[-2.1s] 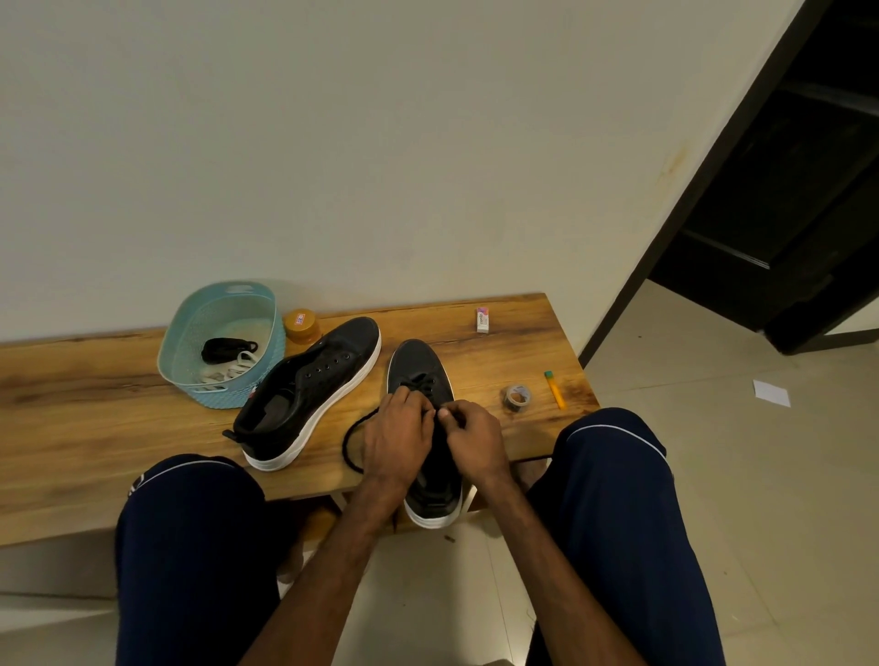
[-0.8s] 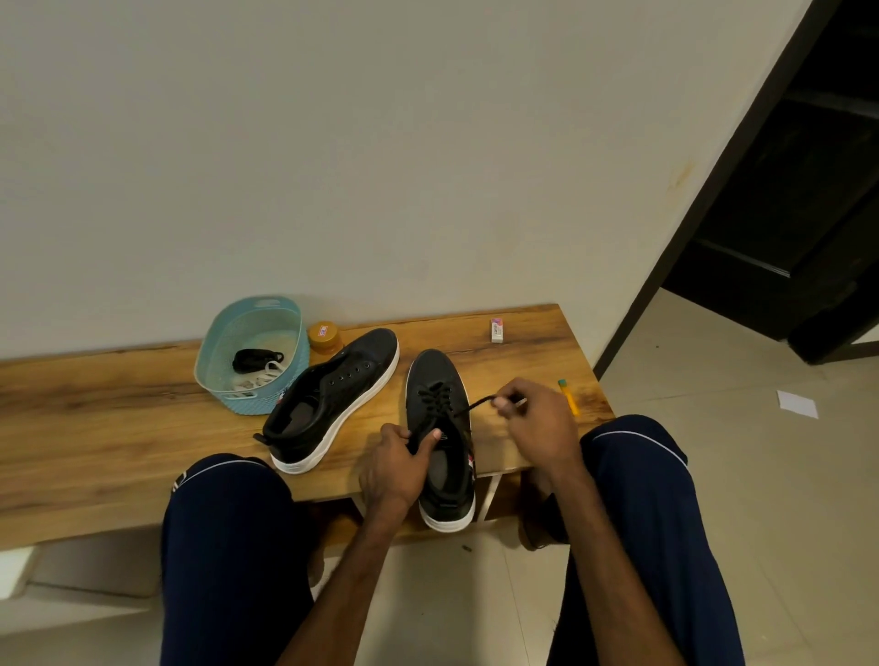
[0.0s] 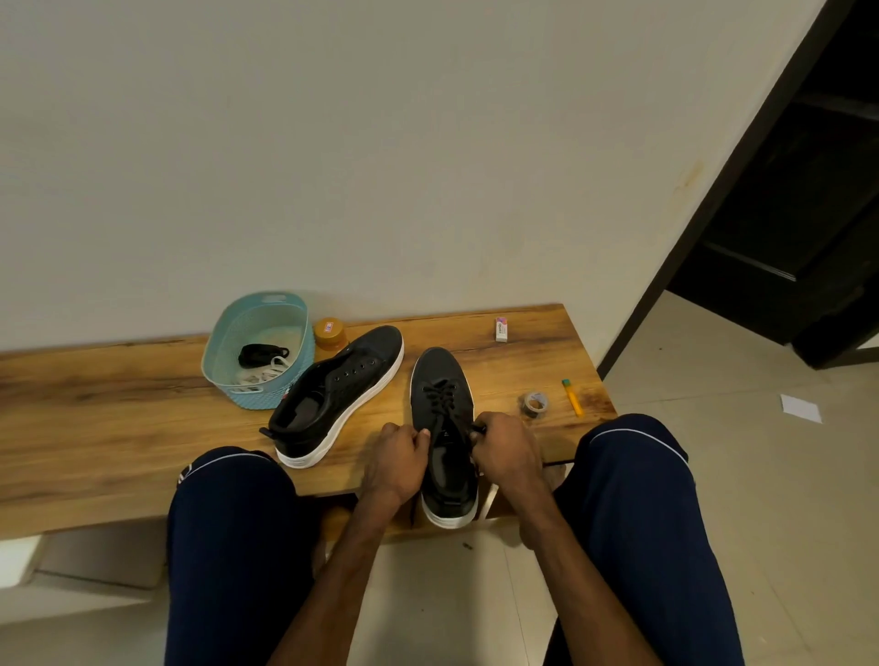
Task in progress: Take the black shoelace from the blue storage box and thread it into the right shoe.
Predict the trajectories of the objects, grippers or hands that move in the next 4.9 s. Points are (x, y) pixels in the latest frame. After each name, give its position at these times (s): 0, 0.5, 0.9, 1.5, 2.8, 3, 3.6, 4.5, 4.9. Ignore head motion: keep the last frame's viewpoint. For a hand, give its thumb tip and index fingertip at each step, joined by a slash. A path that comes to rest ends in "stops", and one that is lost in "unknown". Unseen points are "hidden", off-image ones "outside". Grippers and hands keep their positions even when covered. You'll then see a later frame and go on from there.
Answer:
black shoelace: (446, 415) (454, 425) (474, 449) (456, 360) (452, 367) (460, 371) (445, 363) (432, 341) (449, 442)
left hand: (427, 429)/(424, 450) (402, 408)/(423, 411) (450, 370)/(460, 349) (422, 209)/(394, 145) (452, 226)/(430, 236) (470, 254)/(440, 260) (439, 259)/(410, 261) (279, 321)/(303, 315) (367, 406)/(366, 408)
right hand: (475, 432)/(472, 429) (513, 452)/(506, 439) (502, 340)/(495, 344) (467, 192)/(464, 180) (452, 199)/(449, 209) (457, 211)/(468, 201) (448, 270)/(445, 262) (563, 300)/(556, 298) (533, 381)/(527, 377)

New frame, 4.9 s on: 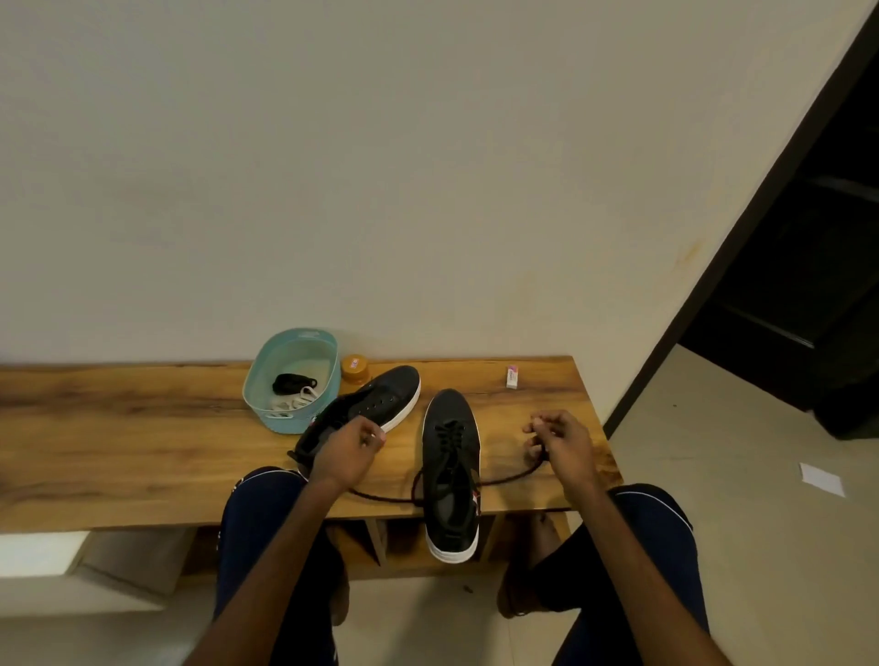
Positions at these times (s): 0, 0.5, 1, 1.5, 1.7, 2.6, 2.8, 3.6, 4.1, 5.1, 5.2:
black shoelace: (453, 479) (449, 465) (452, 457) (455, 446) (453, 443) (450, 452) (452, 451) (449, 441) (448, 450) (450, 430) (451, 430)
left hand: (383, 439)/(382, 442) (428, 505)/(422, 496) (425, 492)/(422, 494) (431, 475)/(426, 473) (367, 453)/(363, 451) (412, 454)/(409, 455) (417, 454)/(422, 469) (412, 406)/(424, 419) (392, 409)/(396, 425) (441, 420)/(452, 439) (437, 414)/(451, 432)
right hand: (533, 429)/(528, 425) (457, 496)/(469, 474) (484, 450)/(475, 451) (507, 440)/(497, 440) (538, 437)/(527, 438) (497, 460)/(490, 464) (490, 446)/(480, 466) (489, 417)/(473, 422) (510, 421)/(505, 439) (467, 428)/(456, 429) (468, 426)/(456, 426)

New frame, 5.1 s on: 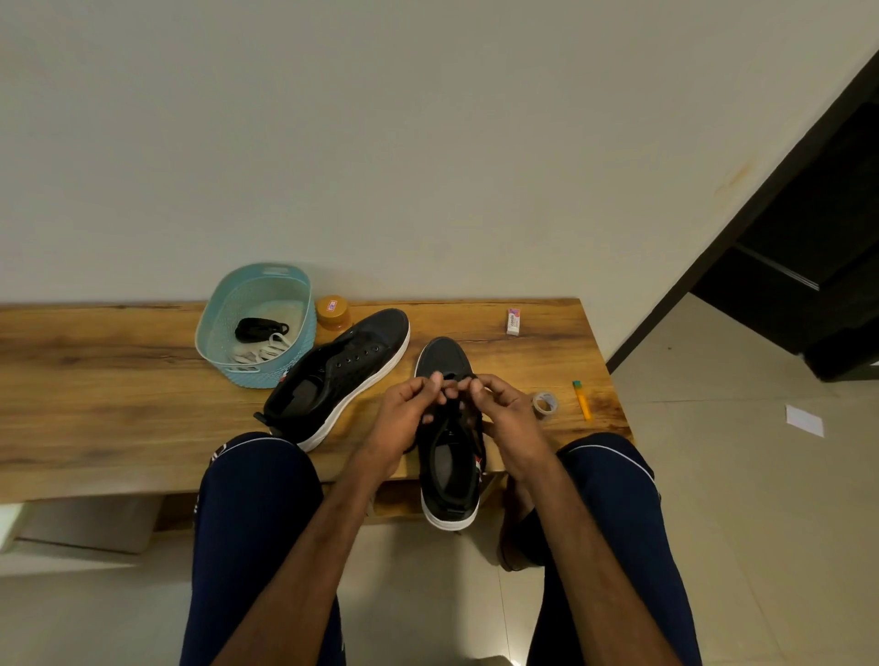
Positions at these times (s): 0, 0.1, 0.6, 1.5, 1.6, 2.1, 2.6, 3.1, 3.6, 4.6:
black shoelace: (450, 389) (451, 389) (453, 388) (447, 393) (449, 391) (450, 394) (455, 393) (448, 396) (453, 409) (453, 414)
left hand: (440, 377)/(452, 398) (435, 370)/(451, 390) (444, 382)/(462, 379) (448, 410)/(452, 390) (451, 410)/(450, 394) (443, 396)/(445, 381) (446, 395)/(442, 396) (414, 384)/(420, 391) (416, 405)/(414, 397) (429, 414)/(422, 392)
right hand: (472, 386)/(458, 387) (471, 383)/(457, 384) (465, 392)/(458, 381) (447, 401)/(446, 403) (451, 396)/(450, 403) (453, 398)/(450, 396) (454, 406)/(463, 386) (478, 404)/(476, 390) (498, 416)/(499, 418) (480, 441)/(477, 423)

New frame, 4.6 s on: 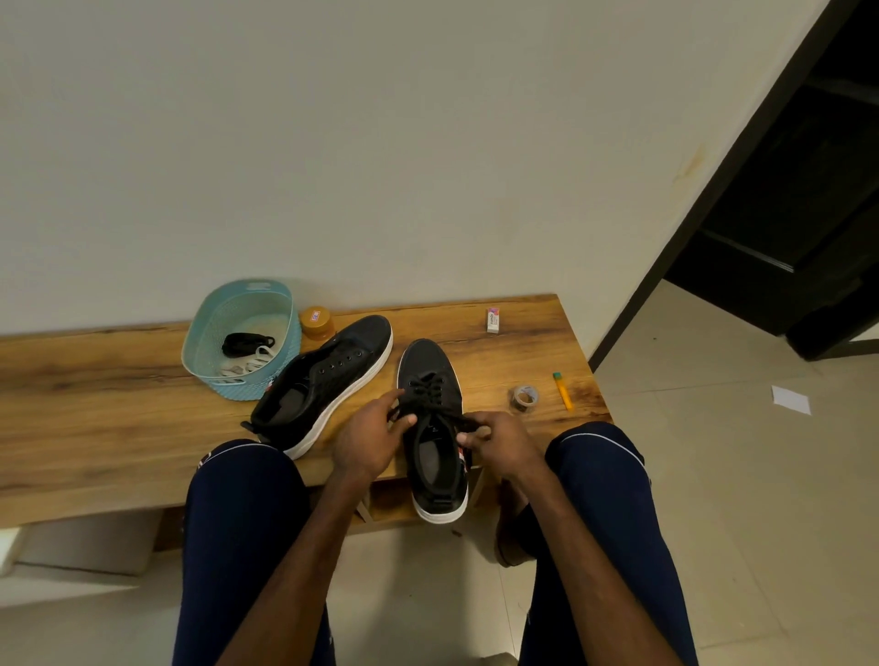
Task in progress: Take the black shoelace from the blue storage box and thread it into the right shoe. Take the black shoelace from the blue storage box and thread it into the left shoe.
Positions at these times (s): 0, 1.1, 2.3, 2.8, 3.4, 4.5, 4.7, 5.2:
black sneaker with white sole: (434, 431) (432, 431) (429, 410) (432, 385) (438, 370) stops
black sneaker with white sole: (323, 384) (323, 384) (323, 384) (323, 384) (339, 391) (348, 404) stops
black shoelace: (433, 409) (425, 413) (432, 391) (432, 360) (438, 342) stops
black shoelace: (246, 345) (246, 345) (246, 345) (246, 345) (246, 345) (246, 345) (246, 345) (228, 345)
left hand: (411, 412)/(404, 392) (446, 462)/(440, 457) (436, 433)/(447, 412) (417, 429)/(429, 403) (312, 441)/(303, 428) (298, 403)/(298, 403) (259, 379)/(265, 374) (244, 382)/(253, 367)
right hand: (462, 435)/(458, 418) (450, 447)/(459, 439) (456, 418)/(464, 410) (458, 390)/(464, 382) (344, 398)/(348, 374) (338, 420)/(351, 423) (301, 363)/(313, 369) (234, 342)/(255, 327)

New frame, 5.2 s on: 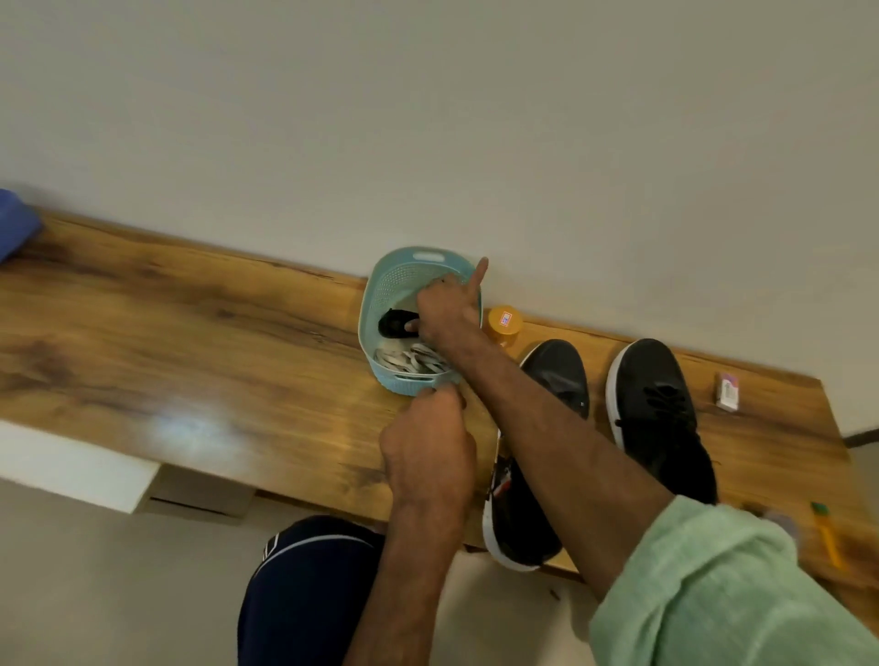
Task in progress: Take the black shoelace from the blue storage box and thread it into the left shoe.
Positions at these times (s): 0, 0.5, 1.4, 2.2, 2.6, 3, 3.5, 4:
black sneaker with white sole: (536, 455) (536, 455) (508, 483) (534, 501) (532, 501) (514, 485) (494, 473) (497, 475)
black shoelace: (400, 324) (398, 282) (662, 450) (655, 451) (641, 534) (615, 509) (582, 501) (585, 502)
left hand: (445, 406)/(455, 385) (453, 406)/(457, 390) (485, 503)/(462, 480) (544, 409)/(564, 436) (626, 446)/(614, 441) (581, 410)/(579, 391) (532, 413)/(537, 406) (543, 418)/(550, 411)
right hand: (410, 325)/(433, 312) (407, 275)/(416, 277) (666, 445)/(659, 438) (684, 429)/(665, 448) (645, 440)/(621, 420) (605, 418)/(598, 423) (567, 421)/(564, 426) (572, 435)/(566, 436)

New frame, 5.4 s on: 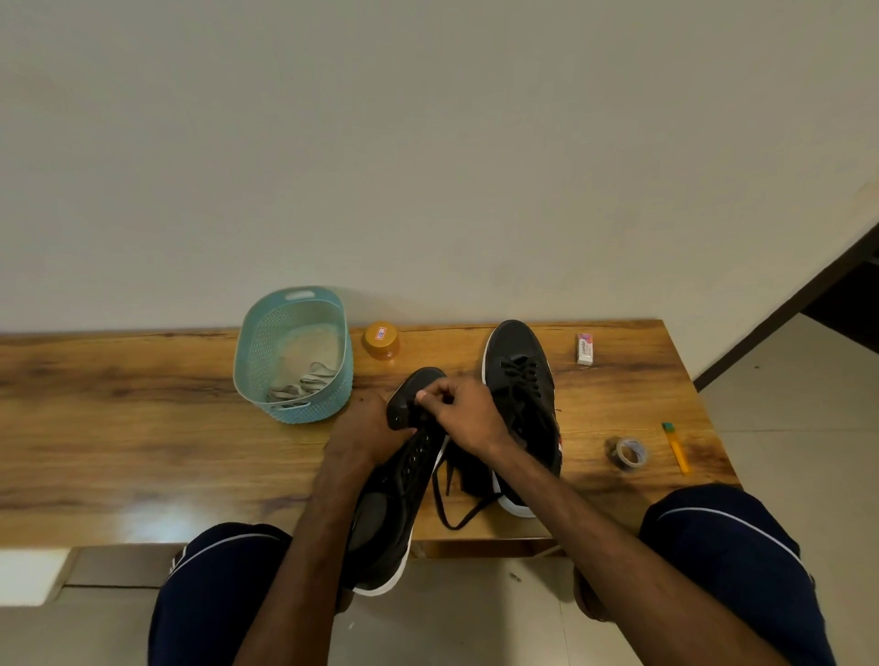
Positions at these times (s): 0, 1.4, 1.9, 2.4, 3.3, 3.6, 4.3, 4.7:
black sneaker with white sole: (397, 481) (416, 480) (410, 479) (412, 480) (415, 476) (417, 471) (416, 481) (416, 481)
black shoelace: (463, 478) (465, 496) (385, 410) (409, 428) (412, 418) (375, 398) (460, 498) (481, 546)
left hand: (409, 429)/(393, 420) (392, 411)/(397, 411) (260, 349)/(266, 348) (401, 418)/(388, 420) (408, 416)/(397, 418) (351, 372)/(358, 407) (386, 456)/(385, 478) (418, 550)/(431, 577)
right hand: (419, 392)/(417, 400) (404, 413)/(412, 424) (398, 436)/(415, 406) (404, 436)/(418, 404) (407, 434)/(420, 401) (408, 433)/(423, 396) (458, 444)/(453, 431) (493, 498)/(475, 484)

